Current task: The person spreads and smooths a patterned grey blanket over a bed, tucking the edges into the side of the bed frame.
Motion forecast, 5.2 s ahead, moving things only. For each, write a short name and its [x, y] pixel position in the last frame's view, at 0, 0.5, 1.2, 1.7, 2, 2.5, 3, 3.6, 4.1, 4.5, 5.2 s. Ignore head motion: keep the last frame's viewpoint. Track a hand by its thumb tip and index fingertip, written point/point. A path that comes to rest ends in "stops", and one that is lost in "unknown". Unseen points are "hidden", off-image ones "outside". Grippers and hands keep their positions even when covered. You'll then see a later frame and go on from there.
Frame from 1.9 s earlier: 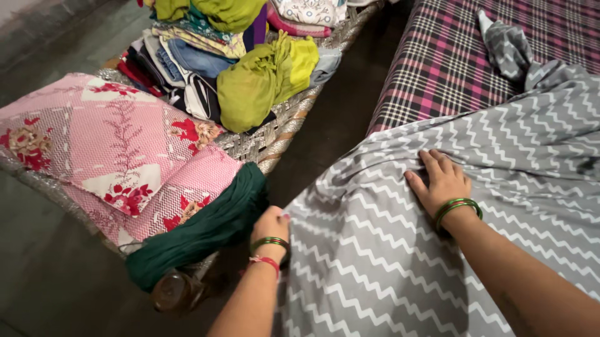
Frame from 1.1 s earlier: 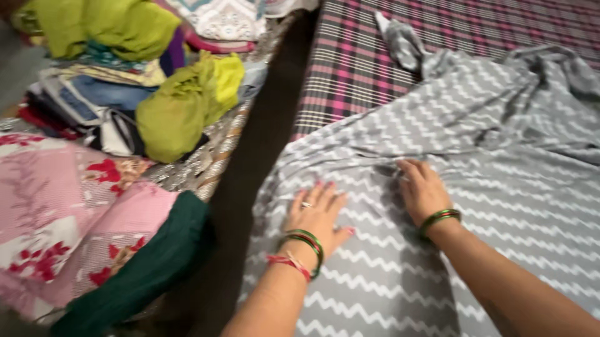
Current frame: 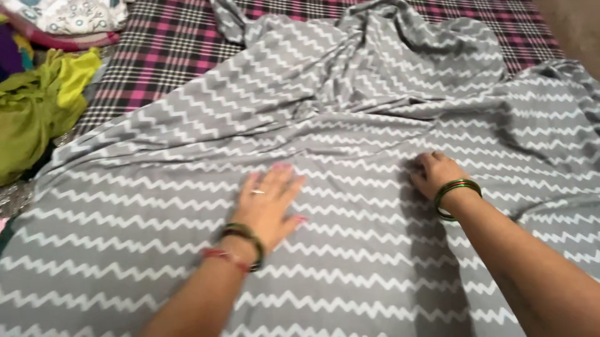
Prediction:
grey blanket with white zigzag pattern: [328, 173] [363, 174] [388, 202] [416, 211] [421, 214] [473, 222] [459, 221] [463, 282] outside outside [504, 286]
left hand: [291, 217]/[288, 175] [326, 213]/[314, 176] [294, 208]/[285, 178] [408, 243]/[392, 208] [408, 243]/[387, 210] [493, 299]/[492, 262] [456, 247]/[446, 214] outside/[408, 307] outside outside outside/[534, 303]
right hand: [410, 173]/[415, 161] [423, 178]/[424, 170] [526, 250]/[539, 231] [544, 226]/[545, 218] [556, 229]/[553, 222] outside outside [580, 335]/[585, 298] outside outside outside

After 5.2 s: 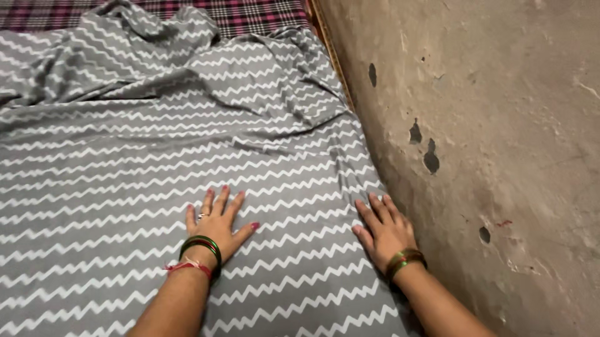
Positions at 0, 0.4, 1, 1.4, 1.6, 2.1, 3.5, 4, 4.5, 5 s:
grey blanket with white zigzag pattern: [187, 178] [186, 161] [174, 129] [191, 114] [192, 108] [177, 104] [188, 108] [180, 118] [214, 134] [224, 124]
left hand: [252, 227]/[239, 193] [237, 211]/[223, 178] [225, 174]/[215, 156] [220, 125]/[210, 108] [234, 139]/[224, 113] [241, 130]/[228, 100] [239, 136]/[231, 115] [235, 126]/[222, 108] [186, 101]/[184, 98] [227, 116]/[214, 97]
right hand: [362, 222]/[369, 194] [353, 192]/[367, 179] [341, 170]/[354, 162] [332, 98]/[338, 87] [310, 79]/[319, 67] [276, 96]/[273, 101] outside [323, 90]/[334, 80] [327, 81]/[331, 81] [341, 87]/[344, 79]

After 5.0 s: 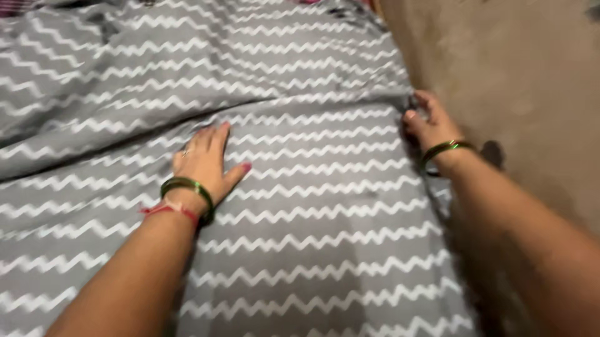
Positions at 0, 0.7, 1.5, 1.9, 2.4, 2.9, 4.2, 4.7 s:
grey blanket with white zigzag pattern: [234, 164] [234, 133] [221, 136] [220, 146] [220, 167] [242, 176] [337, 312] [357, 330]
left hand: [239, 160]/[222, 127] [337, 204]/[322, 149] [338, 208]/[325, 147] [336, 202]/[327, 153] [352, 286]/[356, 228] [354, 298]/[362, 236] outside outside
right hand: [412, 118]/[416, 103] [400, 172]/[388, 179] [404, 171]/[391, 170] [380, 278]/[393, 236] [435, 292]/[407, 298] outside outside outside

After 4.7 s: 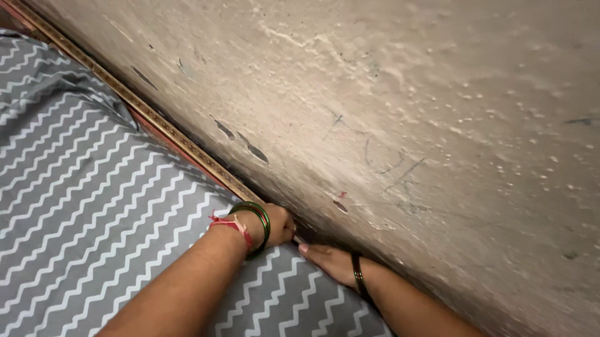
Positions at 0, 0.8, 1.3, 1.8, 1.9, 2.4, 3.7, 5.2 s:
grey blanket with white zigzag pattern: [112, 211] [116, 205] [58, 211] outside outside outside outside hidden
left hand: [288, 233]/[289, 235] [283, 222]/[272, 217] [192, 186]/[177, 162] [174, 212]/[143, 178] [173, 217]/[143, 183] [237, 284]/[205, 248] outside unknown
right hand: [305, 247]/[299, 255] [310, 251]/[316, 257] [245, 200]/[252, 197] [189, 187]/[203, 164] [178, 212]/[179, 179] [267, 237]/[263, 198] outside unknown

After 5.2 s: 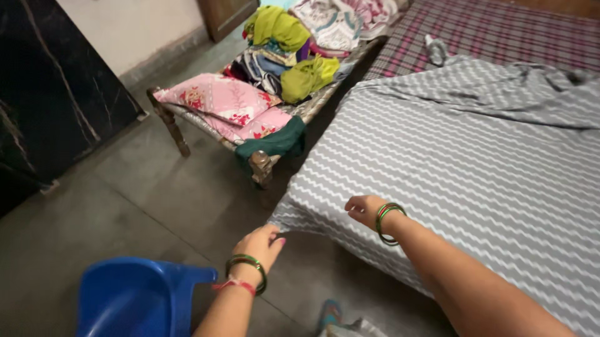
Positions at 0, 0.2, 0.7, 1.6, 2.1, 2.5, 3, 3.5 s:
grey blanket with white zigzag pattern: [459, 178] [426, 169] [401, 151] [421, 146] [477, 131] stops
left hand: [282, 241]/[277, 230] [283, 223]/[277, 215] [296, 211]/[293, 207] [296, 207]/[291, 203] [320, 140]/[317, 142] [344, 131]/[344, 132] [368, 136]/[368, 137] [410, 146]/[410, 147]
right hand: [352, 214]/[349, 210] [324, 209]/[320, 207] [321, 206]/[320, 204] [330, 205]/[326, 197] [365, 150]/[366, 148] [402, 143]/[406, 143] [411, 164]/[427, 160] [450, 186]/[462, 191]

